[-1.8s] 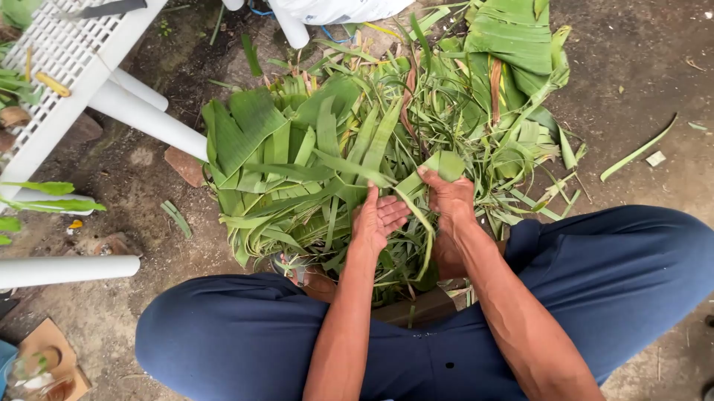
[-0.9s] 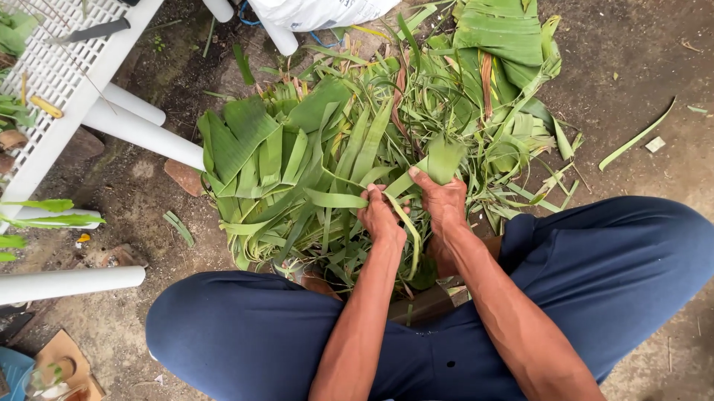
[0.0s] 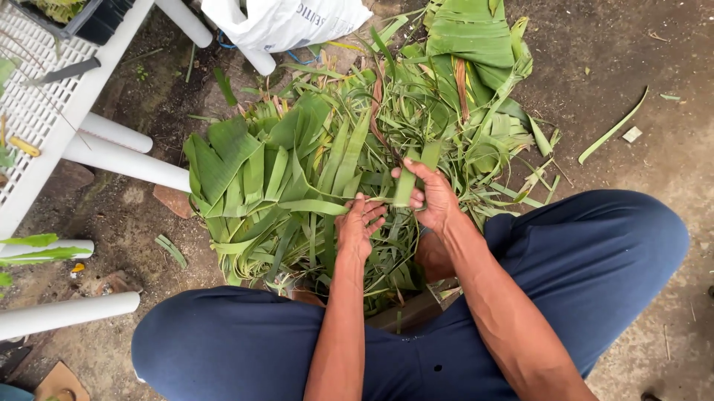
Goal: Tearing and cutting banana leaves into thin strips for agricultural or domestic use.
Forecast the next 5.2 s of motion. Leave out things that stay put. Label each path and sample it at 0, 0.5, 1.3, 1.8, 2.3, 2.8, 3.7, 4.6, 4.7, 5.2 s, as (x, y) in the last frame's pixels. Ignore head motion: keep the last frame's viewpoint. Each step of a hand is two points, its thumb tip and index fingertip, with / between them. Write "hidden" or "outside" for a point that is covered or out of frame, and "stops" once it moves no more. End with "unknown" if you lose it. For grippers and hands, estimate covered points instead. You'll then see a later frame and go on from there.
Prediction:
bundle of banana leaf strips: (417, 174) (408, 187) (411, 199) (430, 153) (403, 160) (418, 162) (406, 164) stops
partly split banana leaf section: (329, 189) (331, 191) (319, 186) (328, 169) (332, 177) (323, 178) (337, 176) stops
left hand: (359, 195)/(365, 199) (360, 200)/(365, 205) (367, 208)/(361, 192) (346, 198)/(371, 208) (333, 192)/(339, 189) (316, 192)/(323, 191) (347, 199)/(353, 193) (365, 202)/(354, 190) (365, 202)/(355, 190) (357, 199)/(360, 195)
right hand: (407, 158)/(408, 167) (406, 161)/(392, 174) (389, 181)/(395, 191) (396, 168)/(408, 166) (373, 183)/(386, 172) (395, 165)/(398, 169) (373, 182)/(383, 174) (420, 141)/(398, 157) (416, 144)/(392, 157) (380, 183)/(389, 183)

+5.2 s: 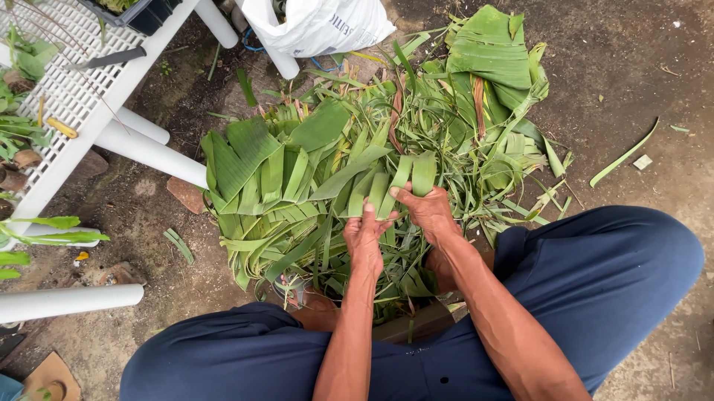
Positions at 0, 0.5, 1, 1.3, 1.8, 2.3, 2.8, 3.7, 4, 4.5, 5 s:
bundle of banana leaf strips: (424, 175) (454, 166) (422, 177) (414, 194) (408, 185) (418, 184) (429, 183) (415, 177) (414, 179) (407, 182) (407, 188)
left hand: (371, 208)/(374, 203) (340, 208)/(356, 195) (386, 209)/(375, 195) (387, 212)/(375, 200) (396, 213)/(381, 202) (400, 213)/(385, 202) (358, 206)/(371, 195) (363, 206)/(379, 202) (370, 206)/(381, 204) (363, 204)/(368, 202) (363, 206)/(366, 209)
right hand: (395, 193)/(403, 193) (433, 161)/(442, 163) (394, 193)/(401, 190) (412, 168)/(399, 187) (390, 186)/(393, 196) (397, 179)/(397, 193) (412, 173)/(409, 188) (391, 194)/(398, 204) (393, 198)/(396, 200) (391, 206)/(393, 200) (394, 190)/(393, 189)

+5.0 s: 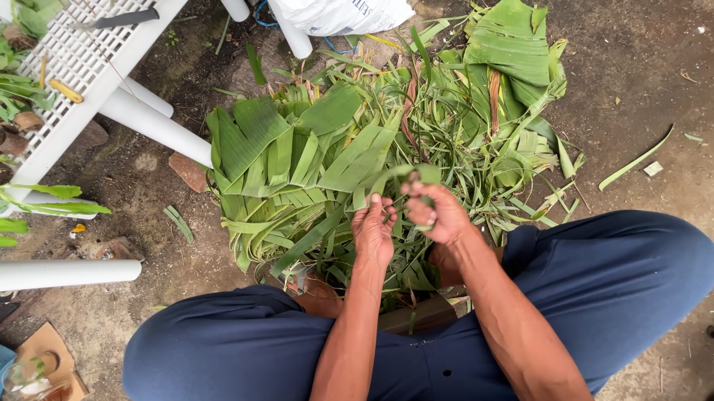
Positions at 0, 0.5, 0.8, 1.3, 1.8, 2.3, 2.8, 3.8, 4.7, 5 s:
bundle of banana leaf strips: (425, 180) (444, 164) (432, 170) (464, 164) (492, 150) (420, 166) (415, 170) (416, 175) (422, 180) (424, 178)
left hand: (374, 196)/(377, 199) (378, 199)/(380, 199) (371, 191)/(391, 193) (366, 195)/(371, 186) (347, 199)/(349, 195) (347, 201)/(349, 197) (372, 198)/(363, 197) (381, 202)/(373, 190) (377, 203)/(367, 195) (361, 197)/(367, 192)
right hand: (411, 182)/(410, 180) (409, 175)/(413, 180) (406, 188)/(412, 193) (434, 160)/(435, 168) (456, 155)/(465, 156) (398, 184)/(392, 190) (389, 193)/(394, 195) (395, 190)/(395, 199) (403, 170)/(395, 186) (397, 178)/(404, 184)

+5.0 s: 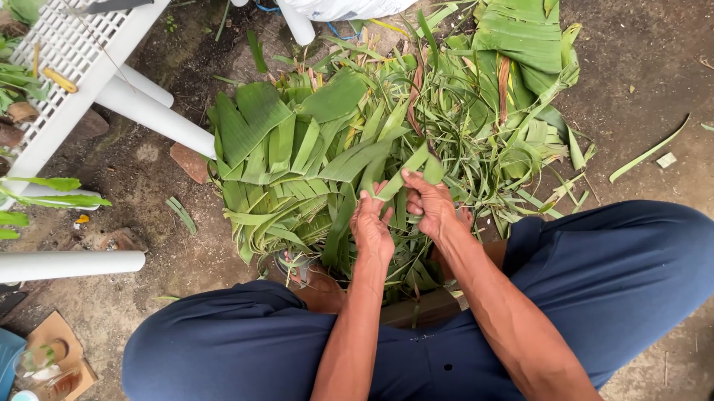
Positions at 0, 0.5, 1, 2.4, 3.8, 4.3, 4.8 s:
bundle of banana leaf strips: (432, 170) (490, 156) (450, 159) (546, 137) (423, 176) stops
partly split banana leaf section: (360, 164) (361, 163) (362, 164) (324, 139) (355, 162) stops
left hand: (366, 189)/(372, 184) (373, 195)/(378, 189) (388, 198)/(393, 193) (321, 175)/(326, 171) (354, 178)/(363, 181) (355, 180)/(355, 174) (354, 181)/(356, 175)
right hand: (404, 170)/(411, 176) (470, 141)/(462, 149) (420, 172)/(417, 176) (529, 123)/(528, 133) (408, 171)/(398, 186) (409, 169)/(401, 180) (403, 171)/(401, 184)

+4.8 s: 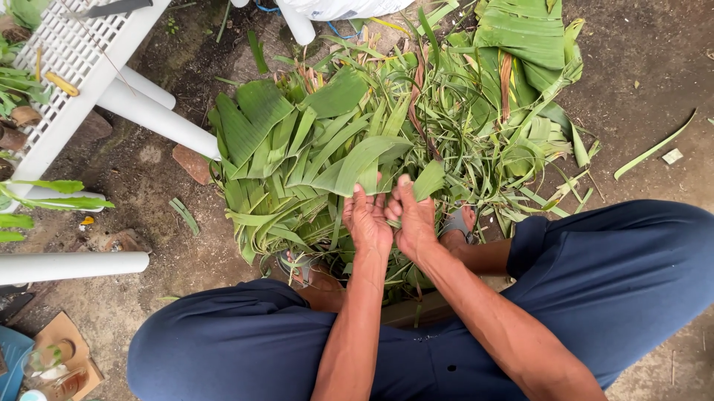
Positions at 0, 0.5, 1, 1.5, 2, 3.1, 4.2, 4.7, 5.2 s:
bundle of banana leaf strips: (427, 180) (425, 172) (433, 160) (430, 160) (426, 160) (438, 170) (473, 154) (470, 157) (464, 158)
left hand: (355, 185)/(357, 179) (357, 185)/(358, 179) (384, 191)/(374, 178) (384, 192)/(369, 178) (381, 192)/(366, 179) (366, 186)/(369, 179) (399, 204)/(397, 197) (380, 192)/(379, 191) (369, 193)/(366, 192)
right hand: (403, 175)/(402, 189) (402, 172)/(401, 187) (404, 178)/(408, 173) (400, 181)/(406, 178) (401, 182)/(406, 192) (404, 177)/(414, 172) (458, 157)/(459, 161) (455, 161)/(455, 164) (436, 161)/(426, 169)

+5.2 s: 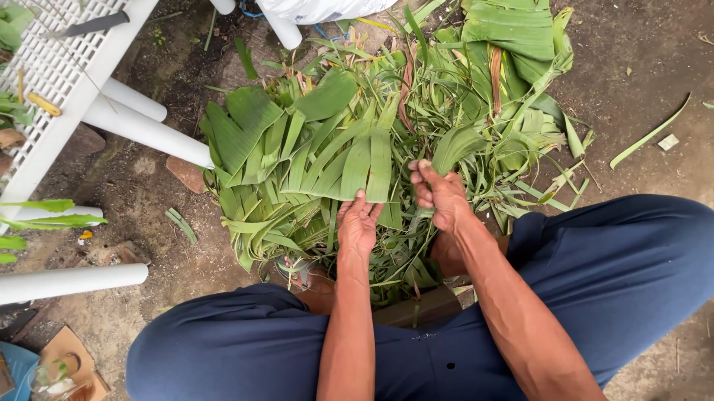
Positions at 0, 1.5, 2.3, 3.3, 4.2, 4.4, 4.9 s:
bundle of banana leaf strips: (450, 154) (416, 164) (518, 127) (427, 166) (436, 153) (435, 147) (415, 168)
left hand: (360, 194)/(357, 193) (377, 197)/(365, 187) (364, 200)/(357, 191) (355, 187)/(359, 186) (356, 192)/(355, 191) stops
right hand: (422, 159)/(413, 167) (390, 189)/(396, 193) (499, 113)/(501, 117) (397, 180)/(403, 179) (403, 161)/(407, 162) (402, 163)/(406, 169) (396, 166)/(395, 172)

